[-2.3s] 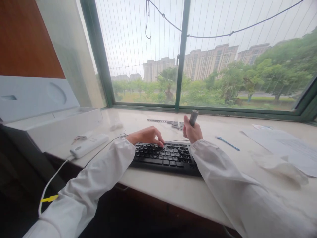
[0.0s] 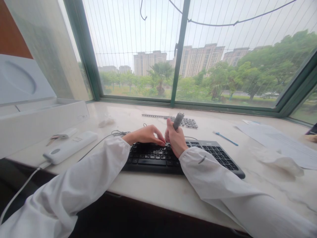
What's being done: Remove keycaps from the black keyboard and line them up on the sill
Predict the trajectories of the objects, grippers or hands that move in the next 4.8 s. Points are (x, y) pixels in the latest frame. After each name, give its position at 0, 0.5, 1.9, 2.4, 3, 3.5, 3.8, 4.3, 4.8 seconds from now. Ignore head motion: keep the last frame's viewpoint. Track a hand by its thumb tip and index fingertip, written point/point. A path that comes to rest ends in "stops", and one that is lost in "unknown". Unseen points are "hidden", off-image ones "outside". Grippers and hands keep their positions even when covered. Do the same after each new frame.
gray keycap puller tool: (177, 122) (165, 129) (171, 126) (171, 130) (167, 134) (169, 127) (169, 125) (176, 124) (177, 132)
small black keycap: hidden hidden hidden (164, 129) (161, 132) (162, 128) (159, 125) (156, 120) (162, 116)
left hand: (165, 145)/(164, 143) (164, 143)/(165, 138) (165, 143)/(164, 141) (165, 129)/(164, 130) (162, 133)/(166, 130) (163, 130)/(161, 128) (160, 126)/(158, 123) (157, 121)/(156, 120) (161, 118)/(161, 116)
right hand: (168, 118)/(170, 132) (158, 128)/(162, 138) (165, 123)/(169, 133) (173, 129)/(173, 130) (171, 136)/(167, 133) (175, 127)/(172, 129) (177, 125)/(173, 126) (186, 124)/(182, 127) (186, 133)/(183, 133)

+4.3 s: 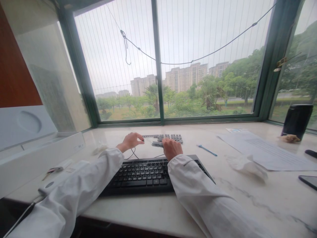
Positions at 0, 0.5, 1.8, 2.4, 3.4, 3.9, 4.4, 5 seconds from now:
gray keycap puller tool: (158, 144) (160, 151) (159, 153) stops
small black keycap: (144, 141) (152, 136) stops
left hand: (144, 143)/(143, 141) (150, 138)/(151, 136) stops
right hand: (166, 143)/(164, 145) (168, 150)/(166, 151) (166, 154)/(165, 153) stops

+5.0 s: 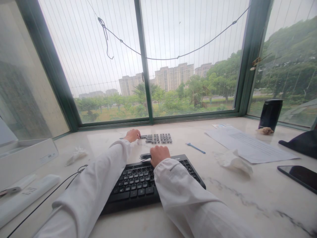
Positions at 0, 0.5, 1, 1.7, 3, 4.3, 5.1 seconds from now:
gray keycap puller tool: (147, 157) (146, 156) (146, 153) (152, 136) (142, 146) (122, 155) (116, 163)
left hand: (140, 139)/(140, 137) (140, 139)/(140, 137) (132, 144)/(132, 143) (127, 176)/(130, 173) (127, 175)/(129, 172) (127, 170)/(129, 166) (124, 169)/(126, 169)
right hand: (153, 158)/(152, 155) (153, 157)/(152, 155) (153, 153)/(153, 152) (140, 134)/(149, 145) (133, 143)/(136, 154) (112, 156)/(119, 165) (107, 162)/(112, 171)

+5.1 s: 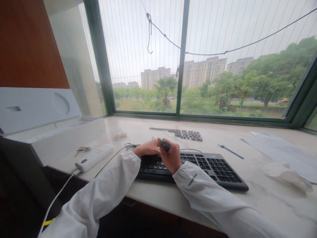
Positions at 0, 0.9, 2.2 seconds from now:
gray keycap puller tool: (165, 145) (171, 140) (170, 147)
small black keycap: hidden (168, 144) (165, 129)
left hand: (164, 153)/(164, 153) (169, 146)/(168, 143) (164, 132)/(164, 130)
right hand: (159, 143)/(161, 151) (167, 142)/(170, 148) (178, 147)/(176, 147)

